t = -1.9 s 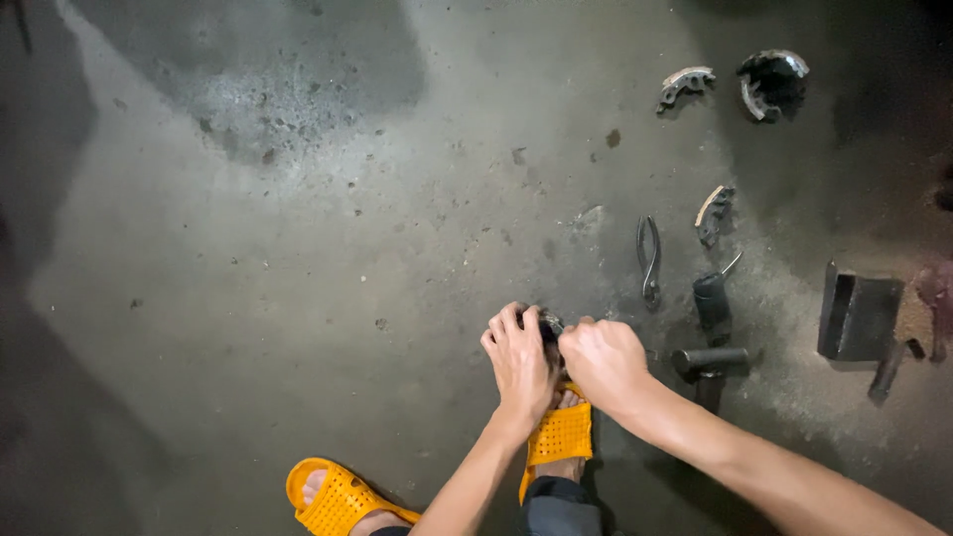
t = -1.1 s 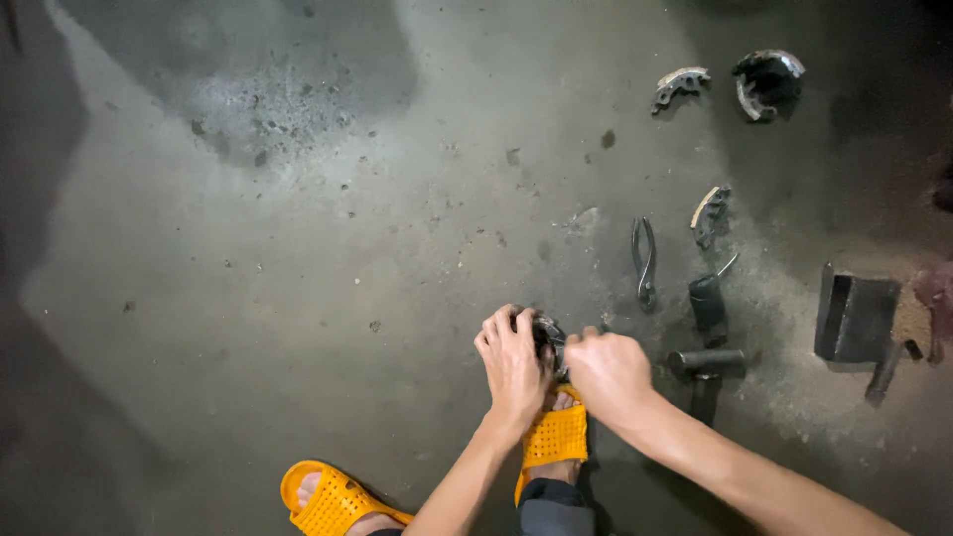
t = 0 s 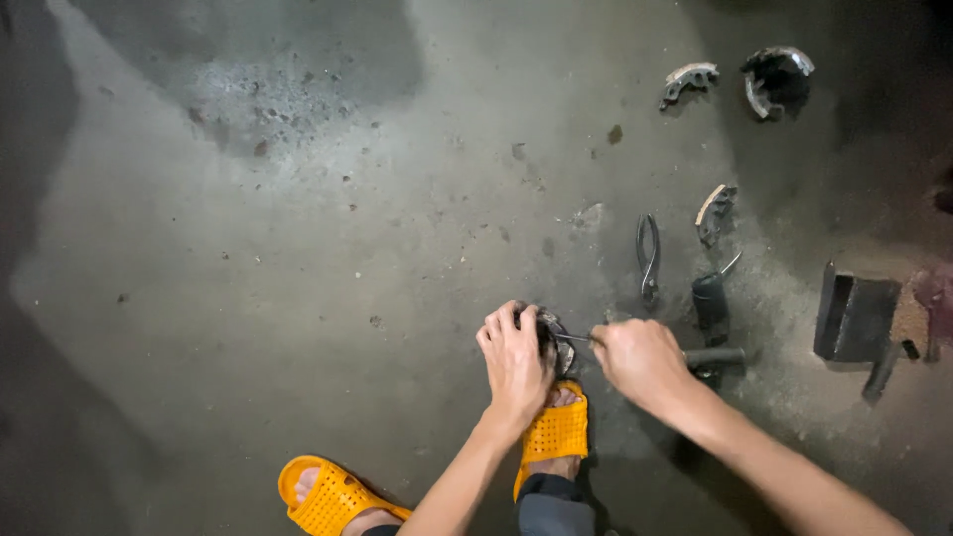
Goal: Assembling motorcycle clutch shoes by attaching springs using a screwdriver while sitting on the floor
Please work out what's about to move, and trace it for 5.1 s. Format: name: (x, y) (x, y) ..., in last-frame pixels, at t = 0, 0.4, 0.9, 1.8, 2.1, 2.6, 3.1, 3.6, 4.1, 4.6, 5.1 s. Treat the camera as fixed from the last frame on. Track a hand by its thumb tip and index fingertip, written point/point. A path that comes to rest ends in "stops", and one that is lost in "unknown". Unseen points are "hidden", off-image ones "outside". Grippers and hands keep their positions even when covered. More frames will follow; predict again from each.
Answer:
round clutch shoe assembly: (549, 341) (547, 334) (551, 339) (540, 331) (539, 331) (533, 329) (534, 341) (533, 341) (511, 256) (516, 243) (515, 243)
thin metal screwdriver rod: (588, 339) (565, 341) (581, 340) (557, 338) (541, 344) (492, 348) (550, 331) (570, 351) (615, 340) (561, 289) (563, 288)
left hand: (552, 350)/(535, 312) (548, 349)/(536, 311) (552, 344)/(535, 308) (529, 338)/(534, 307) (535, 336)/(535, 312) (524, 328)/(527, 305) (528, 338)/(528, 315) (516, 333)/(522, 308) (489, 263)/(467, 257) (495, 233)/(494, 227) (498, 236)/(497, 233)
right hand: (601, 346)/(602, 350) (567, 349)/(573, 358) (591, 344)/(589, 337) (566, 360)/(562, 348) (570, 368)/(564, 349) (556, 357)/(561, 348) (599, 323)/(602, 317) (584, 334)/(583, 326) (565, 273)/(559, 265) (545, 255)/(537, 250) (546, 261)/(541, 252)

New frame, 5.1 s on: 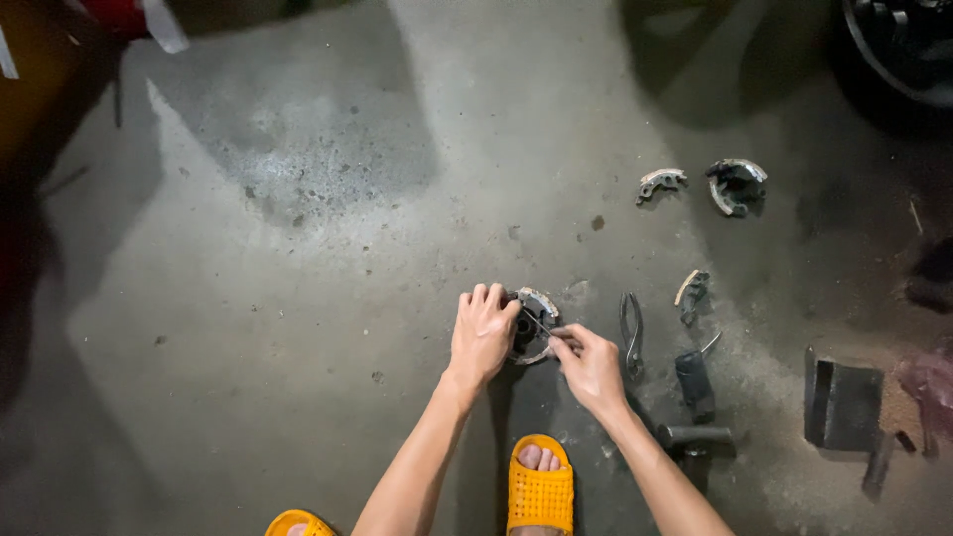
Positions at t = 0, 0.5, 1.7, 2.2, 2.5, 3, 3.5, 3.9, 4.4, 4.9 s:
round clutch shoe assembly: (527, 326) (520, 326) (497, 301) (506, 289) (516, 281) stops
thin metal screwdriver rod: (551, 333) (588, 360) (590, 324) stops
dark metal pliers: (631, 337) (631, 337) (631, 337) (631, 337) (631, 337) (631, 337) (629, 323) (610, 311) (564, 301) (616, 287)
small clutch spring: hidden (464, 304) (517, 331) hidden hidden hidden hidden hidden hidden hidden
left hand: (512, 319)/(512, 316) (457, 314)/(457, 309) (510, 343)/(511, 340) (493, 316)/(490, 306) (507, 312)/(513, 296) (522, 304)/(523, 290) (519, 300)/(520, 303) (522, 302)/(520, 304) (523, 301)/(520, 301) (510, 332)/(519, 306)
right hand: (555, 345)/(551, 336) (587, 376)/(591, 368) (528, 334)/(525, 322) (523, 344)/(525, 318) (588, 354)/(587, 335) (588, 373)/(588, 359) (619, 350)/(644, 342) (597, 319)/(597, 298) (547, 303)/(541, 296) (605, 283)/(598, 294)

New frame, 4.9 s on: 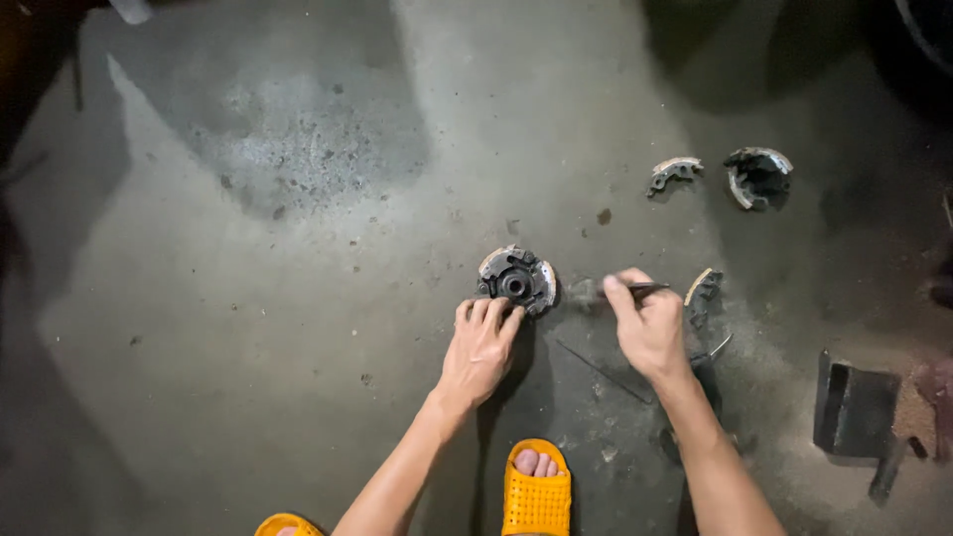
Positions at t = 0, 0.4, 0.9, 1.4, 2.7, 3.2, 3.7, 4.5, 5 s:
thin metal screwdriver rod: (602, 371) (602, 371) (564, 321) (552, 307) (556, 307) (561, 304) (621, 285) (574, 323) (575, 350)
dark metal pliers: (625, 292) (631, 317) stops
left hand: (511, 336)/(521, 309) (506, 325)/(518, 311) (526, 330)/(519, 310) (513, 324)/(522, 305) (524, 299)/(523, 304) (520, 302)/(525, 301) (522, 309)/(514, 298) (528, 307)/(532, 300) (537, 336)/(526, 331)
right hand: (613, 287)/(604, 298) (585, 360)/(599, 341) (582, 311)/(583, 307) (561, 302)/(558, 296) (567, 302)/(562, 296) (571, 305)/(567, 297) (558, 282)/(560, 288) (583, 326)/(585, 318) (545, 343)/(541, 330)

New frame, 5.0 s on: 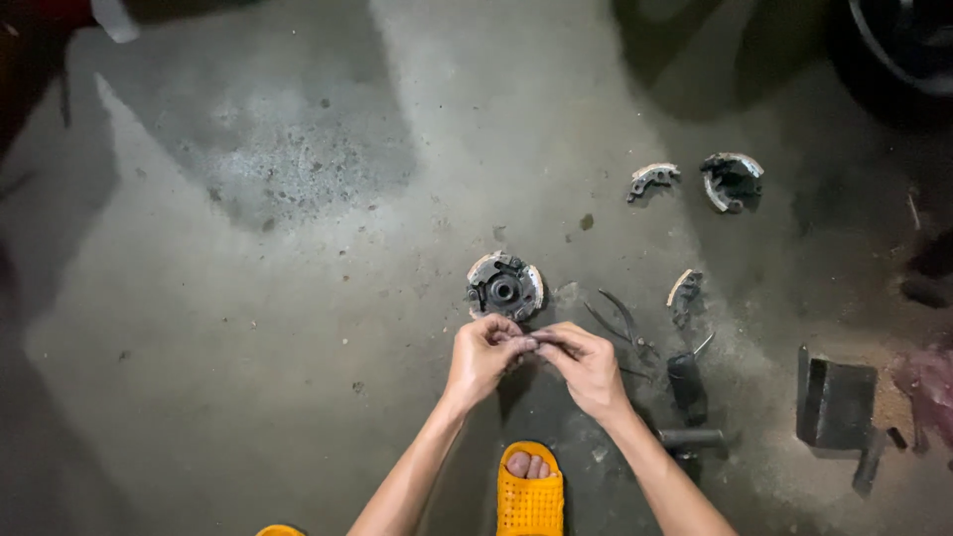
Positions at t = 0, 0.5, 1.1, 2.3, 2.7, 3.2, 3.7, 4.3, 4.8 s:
dark metal pliers: (619, 325) (619, 325) (619, 325) (626, 306) (561, 301) (550, 300) (577, 286) (532, 303) (546, 295)
left hand: (530, 343)/(520, 337) (528, 347)/(531, 339) (506, 323)/(504, 314) (513, 306)/(512, 310) (517, 302)/(514, 306) (512, 313)/(513, 302) (505, 330)/(516, 300) stops
right hand: (538, 349)/(534, 336) (556, 336)/(554, 328) (582, 337)/(578, 325) (616, 327)/(636, 322) (552, 297)/(550, 294) (538, 302)/(535, 295) (571, 279)/(567, 276) (537, 308)/(534, 303) (545, 296)/(544, 296)

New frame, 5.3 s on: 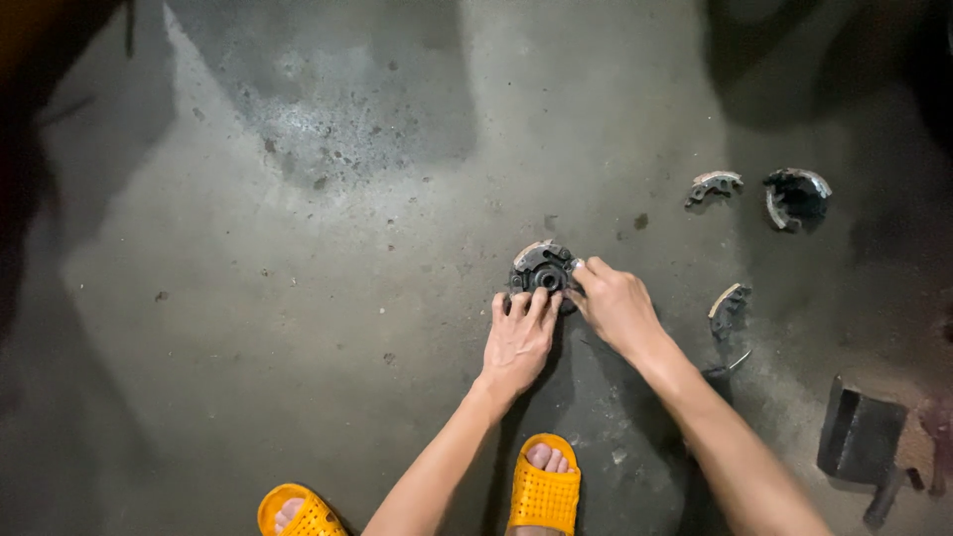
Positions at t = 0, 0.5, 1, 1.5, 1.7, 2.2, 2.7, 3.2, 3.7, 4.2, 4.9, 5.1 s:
thin metal screwdriver rod: (614, 352) (614, 352) (614, 352) (614, 352) (614, 352) (614, 352) (614, 352) (614, 352) (614, 352) (609, 347) (607, 295) (596, 303)
dark metal pliers: (578, 287) (611, 283) (621, 292) (603, 298) (615, 296) (625, 294) (631, 304) (597, 294) (644, 295) (704, 320) stops
left hand: (544, 322)/(558, 295) (542, 322)/(557, 296) (539, 324)/(553, 292) (539, 321)/(563, 290) (541, 320)/(559, 292) (535, 321)/(552, 294) (537, 320)/(556, 292) (533, 322)/(552, 292) (534, 322)/(551, 297) (547, 323)/(550, 292) (545, 307)/(550, 290) (539, 304)/(547, 295)
right hand: (573, 295)/(581, 285) (584, 295)/(583, 282) (610, 276)/(602, 287) (588, 293)/(588, 289) (598, 290)/(595, 287) (611, 283)/(606, 281) (583, 323)/(572, 295) (587, 317)/(568, 285) (621, 280)/(632, 300) (599, 356)/(611, 347) (586, 294)/(587, 293) (592, 306)/(591, 300)

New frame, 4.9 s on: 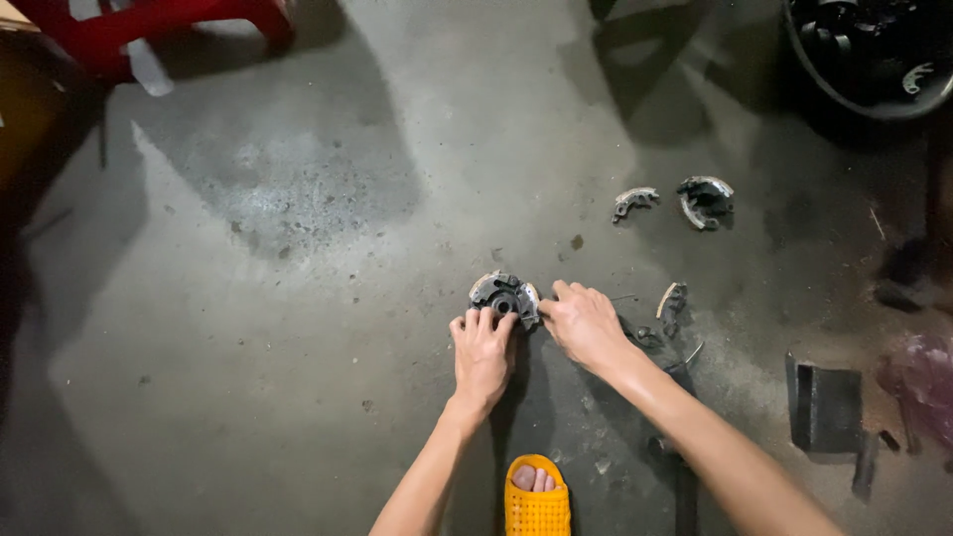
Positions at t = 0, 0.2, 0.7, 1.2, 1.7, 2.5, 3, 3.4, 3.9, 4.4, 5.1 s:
round clutch shoe assembly: (503, 305) (503, 305) (501, 305) (501, 305) (500, 307) (499, 303) (506, 303) (511, 314) (522, 322) stops
thin metal screwdriver rod: (555, 311) (547, 320) (568, 371) (568, 371) (568, 371) (568, 371) (593, 334) (543, 330) (545, 324) (545, 320) (535, 320)
left hand: (513, 334)/(515, 318) (507, 332)/(513, 323) (513, 337)/(507, 327) (516, 348)/(518, 342) (511, 333)/(507, 327) (486, 322)/(457, 288) (529, 329)/(491, 265) (513, 334)/(472, 310) (502, 322)/(497, 310) stops
right hand: (549, 317)/(550, 315) (555, 327)/(554, 321) (549, 339)/(547, 316) (539, 337)/(536, 322) (599, 350)/(595, 339) (583, 380)/(580, 365) (595, 350)/(592, 342) (547, 345)/(547, 342) (548, 333)/(545, 334) (547, 333)/(546, 333) (534, 330)/(533, 325)

